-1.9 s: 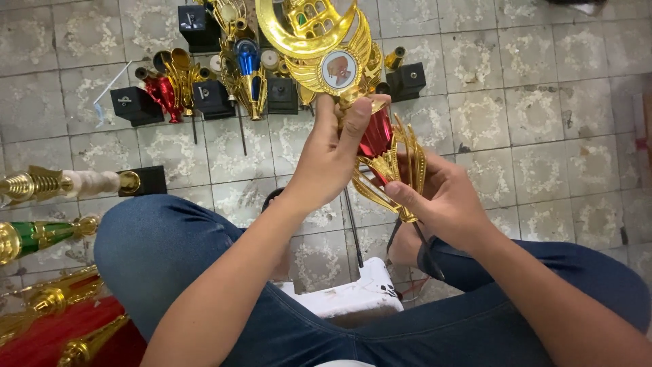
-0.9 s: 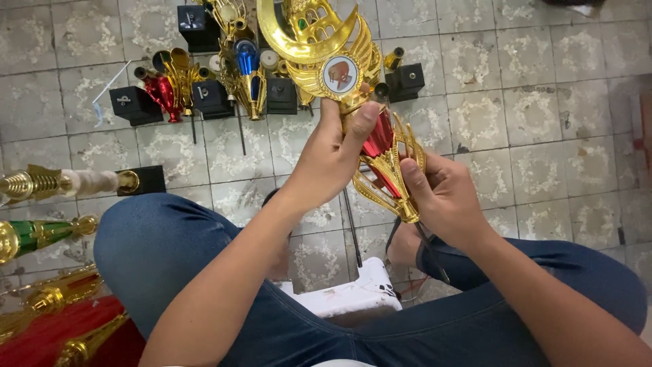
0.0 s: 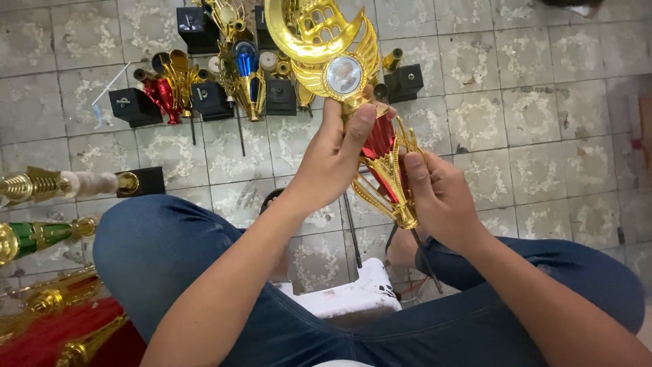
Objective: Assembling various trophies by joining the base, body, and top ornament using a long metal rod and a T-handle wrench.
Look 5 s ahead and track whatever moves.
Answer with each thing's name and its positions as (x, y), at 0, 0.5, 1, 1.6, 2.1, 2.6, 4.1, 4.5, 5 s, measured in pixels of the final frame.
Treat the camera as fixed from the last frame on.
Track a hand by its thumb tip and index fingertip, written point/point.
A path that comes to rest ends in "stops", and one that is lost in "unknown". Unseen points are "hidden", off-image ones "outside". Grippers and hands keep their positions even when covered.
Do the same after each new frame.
red and gold trophy with crescent top and rod: (377, 137) (377, 134) (379, 136) (377, 137) (282, 90) (110, 34) (87, 156) (80, 201) (123, 64)
gold cone-shaped stem: (392, 59) (392, 59) (392, 59) (392, 59) (392, 59) (392, 59) (392, 59) (394, 57) outside
left hand: (369, 108)/(374, 98) (356, 82)/(387, 101) (378, 89)/(390, 108) (413, 165)/(378, 88) (332, 106)/(277, 37) (184, 35)/outside (166, 160)/(180, 163) (157, 141)/(156, 129) (170, 71)/(110, 12)
right hand: (414, 156)/(393, 178) (422, 153)/(397, 173) (425, 154)/(399, 170) (414, 163)/(406, 182) (424, 139)/(391, 142) (404, 165)/(393, 161) (438, 82)/(435, 78) (402, 53)/(412, 38) outside

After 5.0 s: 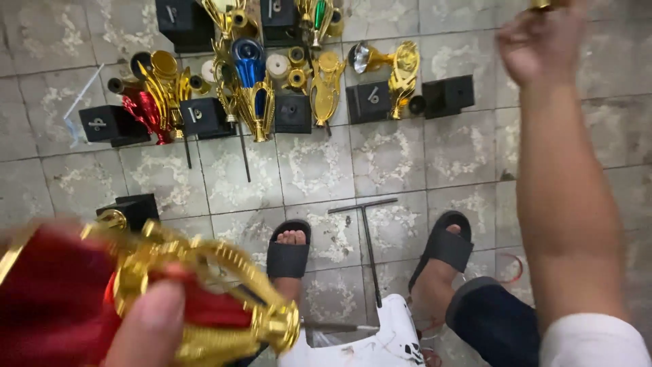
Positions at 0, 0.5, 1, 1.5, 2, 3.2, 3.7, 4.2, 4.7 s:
red and gold trophy with crescent top and rod: (56, 296) (127, 334) (273, 295) (305, 280) (312, 276) (348, 294) (369, 313) (364, 330) (352, 296)
gold cone-shaped stem: (545, 4) (597, 130) outside outside outside (521, 353) (485, 343) outside (398, 272)
left hand: (142, 262)/(23, 187) outside/(140, 251) (290, 295)/(300, 257) (324, 273)/(335, 253) (334, 269)/(342, 251) (369, 289)/(374, 274) (388, 308)/(400, 299) (362, 305)/(376, 309) (352, 277)/(358, 281)
right hand: outside outside outside outside outside outside outside outside outside/(383, 365)

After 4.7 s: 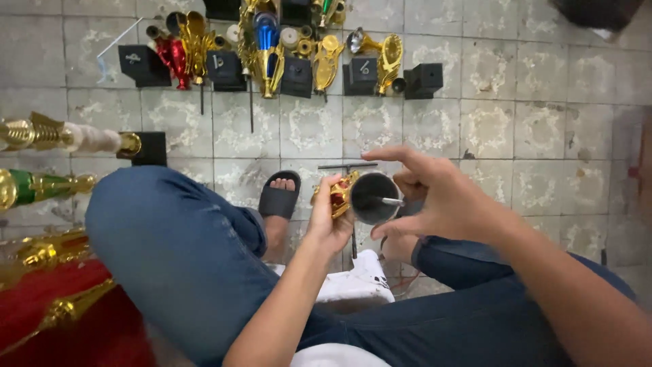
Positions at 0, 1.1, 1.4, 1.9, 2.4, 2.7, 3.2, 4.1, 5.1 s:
red and gold trophy with crescent top and rod: (335, 196) (346, 195) (351, 189) (349, 192) (352, 197) (355, 192) (349, 204) stops
gold cone-shaped stem: (374, 198) (372, 209) (386, 220) (392, 239) (398, 247) (394, 239) (377, 209) (360, 193) hidden
black square trophy base: (424, 81) (424, 81) (424, 81) (420, 71) (419, 112) (451, 73) (479, 240) (431, 239) (406, 209)
left hand: (336, 176)/(340, 185) (343, 175)/(353, 184) (345, 177)/(357, 180) (347, 185)/(361, 187) (351, 192)/(366, 192) (352, 185)/(366, 188) (349, 184)/(351, 194) (349, 186)/(357, 194) (347, 182)/(351, 193)
right hand: (375, 241)/(360, 153) (400, 201)/(378, 148) (484, 72)/(462, 73) (420, 63)/(443, 61) (417, 119)/(441, 109) (460, 89)/(476, 78) (473, 211)/(465, 156) (416, 218)/(427, 179) (403, 235)/(408, 202)

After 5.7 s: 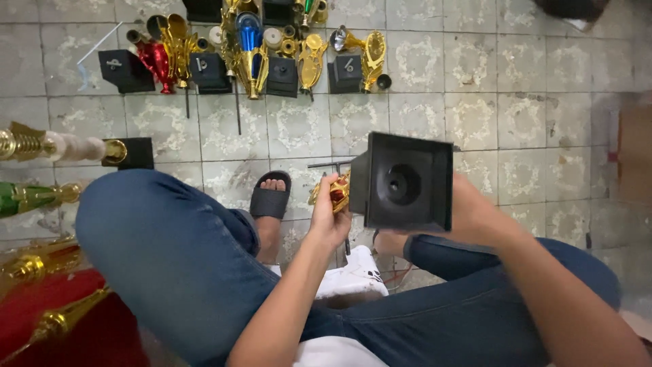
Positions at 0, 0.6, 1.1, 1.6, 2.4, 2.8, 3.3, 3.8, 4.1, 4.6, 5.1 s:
black square trophy base: (402, 183) (403, 190) (407, 191) (407, 195) (412, 206) (410, 208) (408, 214) (408, 226) (411, 227) (409, 221) (407, 220)
small brass washer: hidden hidden hidden (400, 187) (420, 203) (422, 204) (423, 209) (423, 220) (427, 217) (418, 211) (413, 210)
right hand: (392, 217)/(387, 174) (469, 159)/(451, 132) (415, 210)/(390, 189) (470, 206)/(433, 187) (437, 213)/(438, 197) (436, 219)/(437, 207) (435, 227)/(432, 211) (436, 232)/(435, 218) (437, 232)/(446, 222) (425, 230)/(425, 219) (431, 221)/(422, 213)

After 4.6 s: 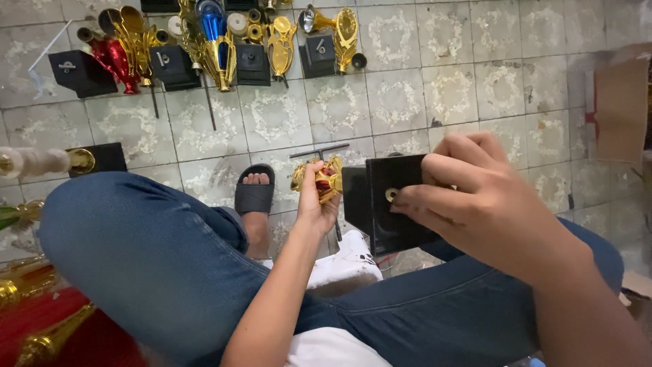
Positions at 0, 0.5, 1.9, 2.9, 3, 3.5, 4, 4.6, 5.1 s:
black square trophy base: (391, 203) (390, 202) (392, 200) (401, 194) (402, 198) (396, 202) (399, 202) stops
right hand: (401, 214)/(400, 202) (406, 204)/(395, 196) (455, 201)/(406, 188) (408, 203)/(409, 190) (409, 207)/(413, 194) (394, 208)/(391, 197) (399, 210)/(401, 199) (404, 209)/(402, 201) (404, 200)/(412, 195)

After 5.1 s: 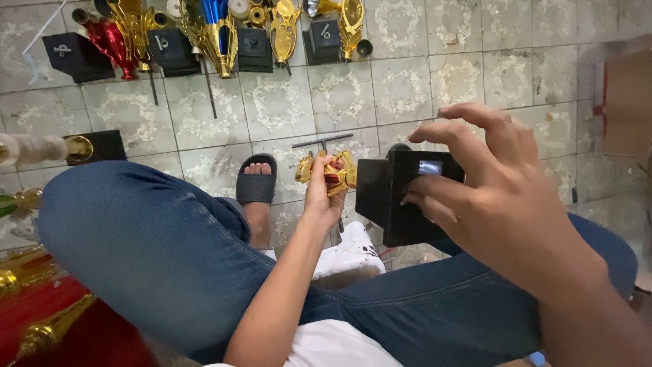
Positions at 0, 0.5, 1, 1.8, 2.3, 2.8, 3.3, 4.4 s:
right hand: (415, 199)/(424, 193) (414, 208)/(414, 198) (421, 214)/(411, 200) (421, 210)/(407, 199) (410, 204)/(419, 197) (416, 209)/(414, 196) (415, 211)/(416, 201) (416, 213)/(418, 207)

